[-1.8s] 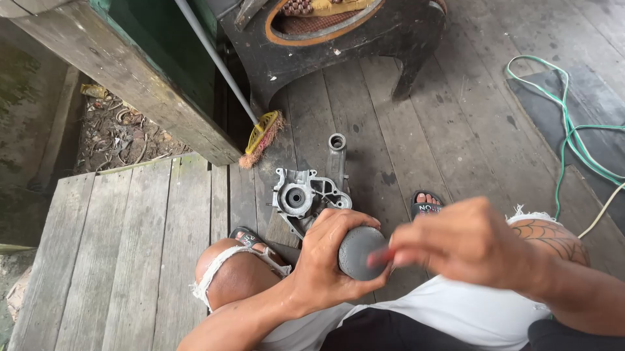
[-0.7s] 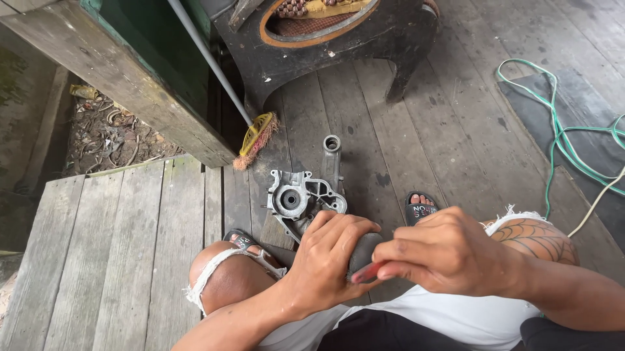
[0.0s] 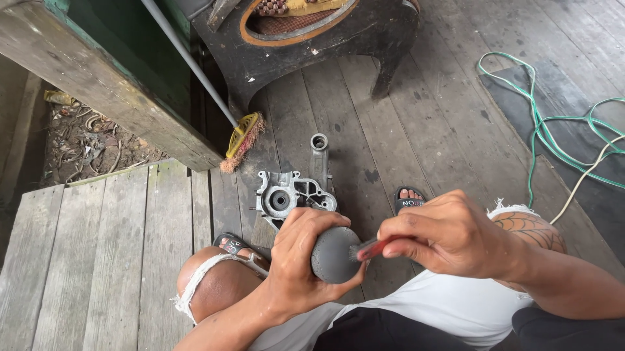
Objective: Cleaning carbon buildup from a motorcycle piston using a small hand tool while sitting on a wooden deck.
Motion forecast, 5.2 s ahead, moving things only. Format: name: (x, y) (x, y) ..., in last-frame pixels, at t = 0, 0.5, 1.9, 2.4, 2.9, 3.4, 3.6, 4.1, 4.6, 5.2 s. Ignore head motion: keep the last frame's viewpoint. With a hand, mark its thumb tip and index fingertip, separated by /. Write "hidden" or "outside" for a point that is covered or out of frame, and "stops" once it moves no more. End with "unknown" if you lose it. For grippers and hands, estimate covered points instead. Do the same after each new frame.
gray metal piston: (337, 255) (337, 257) (332, 251) (350, 257) (344, 257) (344, 255) (345, 257) (345, 257) (345, 254) (352, 251)
small red-handled wire brush: (383, 247) (374, 248) (374, 247) (366, 254) (378, 231) (376, 227) (374, 240) (371, 255) (368, 270) (366, 251)
left hand: (369, 256)/(344, 226) (370, 257)/(344, 227) (366, 257)/(342, 225) (373, 266)/(356, 232) (375, 266)/(353, 229) (373, 263)/(350, 228) (374, 265)/(352, 229) (370, 266)/(352, 230) (377, 274)/(353, 228) (373, 266)/(359, 228)
right hand: (384, 249)/(386, 238) (378, 252)/(376, 237) (377, 252)/(374, 241) (369, 256)/(370, 245) (380, 240)/(377, 231) (379, 230)/(378, 224) (381, 244)/(376, 238) (377, 261)/(372, 249) (375, 276)/(368, 264) (369, 258)/(368, 247)

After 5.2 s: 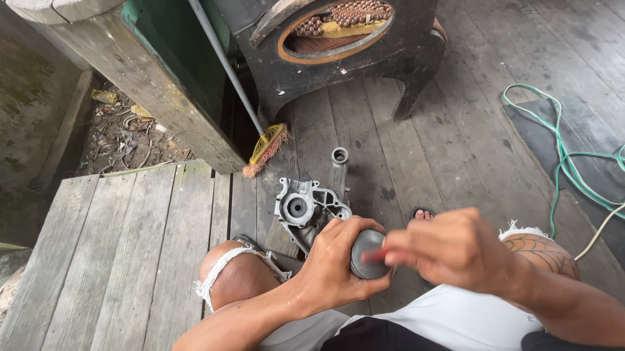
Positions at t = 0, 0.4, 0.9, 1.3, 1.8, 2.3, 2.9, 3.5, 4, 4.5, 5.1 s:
gray metal piston: (370, 254) (373, 256) (369, 253) (359, 257) stops
small red-handled wire brush: (385, 253) (372, 290) (379, 279) (416, 222) (377, 264) (366, 291) (366, 290) (370, 281) (381, 271) (396, 246) (391, 249)
left hand: (389, 271)/(379, 233) (391, 286)/(381, 237) (398, 281)/(381, 237) (364, 227)/(374, 216) (355, 210)/(377, 224) (356, 213)/(375, 226) (359, 216)/(378, 226) (360, 213)/(377, 221) (366, 217)/(382, 230) (369, 225)/(382, 225) (371, 233)/(379, 223)
right hand: (387, 260)/(387, 250) (376, 294)/(380, 281) (384, 281)/(386, 268) (420, 228)/(420, 214) (382, 271)/(378, 255) (370, 295)/(367, 283) (372, 293)/(367, 280) (374, 287)/(374, 272) (385, 276)/(392, 261) (397, 251)/(401, 234) (393, 255)/(395, 242)

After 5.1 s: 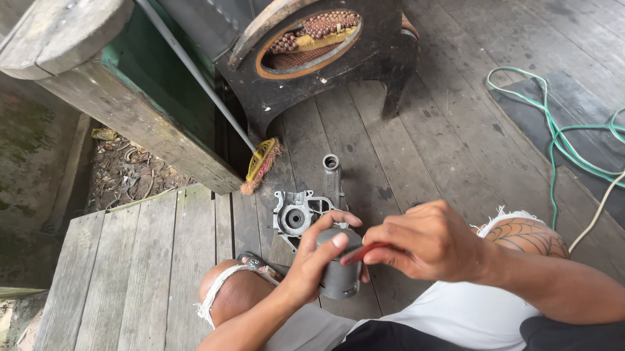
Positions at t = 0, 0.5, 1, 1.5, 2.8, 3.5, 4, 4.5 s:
small red-handled wire brush: (364, 252) (361, 257) (372, 241) (361, 256) (349, 284) (361, 263) (361, 264) (367, 240)
left hand: (346, 238)/(357, 226) (346, 240)/(357, 228) (331, 235)/(347, 220) (330, 239)/(343, 219) (331, 241)/(347, 224) (336, 245)/(345, 220) (331, 242)/(339, 215) (326, 228)/(332, 209)
right hand: (366, 256)/(369, 244) (361, 261)/(366, 247) (372, 247)/(376, 234) (361, 265)/(363, 249) (354, 286)/(351, 274) (366, 265)/(354, 264) (367, 269)/(364, 257) (368, 248)/(368, 234)

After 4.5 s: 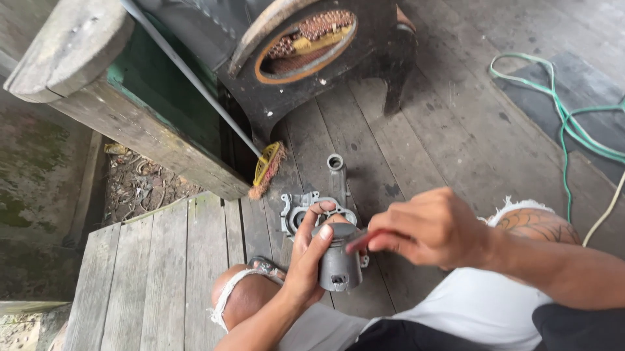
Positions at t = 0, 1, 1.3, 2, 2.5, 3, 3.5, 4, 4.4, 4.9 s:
small red-handled wire brush: (368, 239) (367, 261) (368, 252) (357, 276) (354, 280) (354, 286) (355, 278) (357, 274) (364, 242) (359, 261)
left hand: (328, 229)/(334, 210) (349, 242)/(351, 214) (344, 239)/(350, 211) (336, 233)/(337, 207) (331, 228)/(335, 207) (338, 235)/(338, 209) (335, 236)/(338, 209) (339, 245)/(335, 209) (334, 239)/(329, 204) (328, 226)/(337, 205)
right hand: (370, 246)/(369, 233) (370, 266)/(369, 253) (371, 257)/(373, 241) (360, 284)/(363, 268) (358, 285)/(361, 267) (360, 291)/(359, 273) (360, 283)/(361, 267) (360, 277)/(361, 264) (369, 248)/(367, 235) (361, 266)/(361, 252)

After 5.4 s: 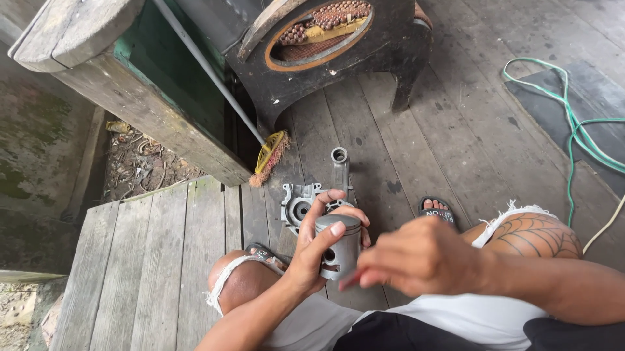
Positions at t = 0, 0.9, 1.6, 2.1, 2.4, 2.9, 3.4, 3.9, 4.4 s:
small red-handled wire brush: (357, 277) (358, 223) (353, 251) (351, 260) (355, 248) (353, 268) (351, 264) (356, 237) (359, 223)
left hand: (342, 226)/(343, 201) (335, 214)/(338, 193) (331, 215)/(334, 194) (339, 218)/(336, 193) (339, 221)/(338, 195) (336, 223)/(335, 195) (336, 223)/(336, 194) (335, 217)/(337, 191) (332, 215)/(335, 190)
right hand: (360, 281)/(361, 270) (360, 228)/(359, 222) (355, 257)/(352, 245) (352, 262)/(356, 252) (355, 254)/(358, 243) (353, 269)/(357, 258) (352, 267)/(359, 254) (353, 241)/(360, 233) (358, 226)/(367, 216)

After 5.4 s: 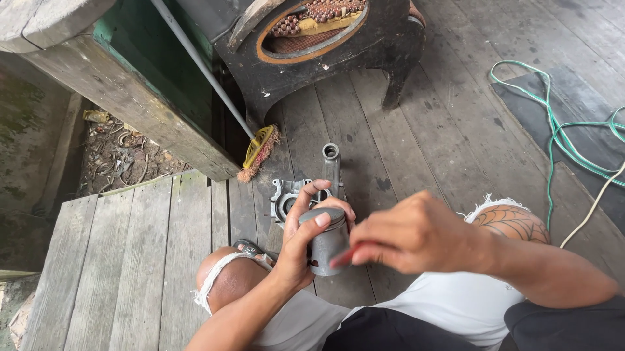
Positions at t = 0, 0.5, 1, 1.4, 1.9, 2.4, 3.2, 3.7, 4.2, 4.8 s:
small red-handled wire brush: (352, 253) (349, 271) (350, 271) (353, 239) (359, 236) (360, 229) (357, 244) (355, 248) (357, 241) (354, 270)
left hand: (327, 217)/(329, 189) (330, 217)/(330, 189) (333, 219)/(332, 190) (333, 221)/(333, 191) (336, 221)/(334, 191) (338, 221)/(330, 191) stops
right hand: (353, 257)/(355, 244) (349, 274)/(353, 262) (352, 271)/(354, 260) (355, 242)/(362, 231) (360, 239)/(367, 227) (363, 230)/(368, 221) (358, 250)/(356, 233) (357, 254)/(357, 237) (357, 248)/(354, 235) (355, 274)/(359, 260)

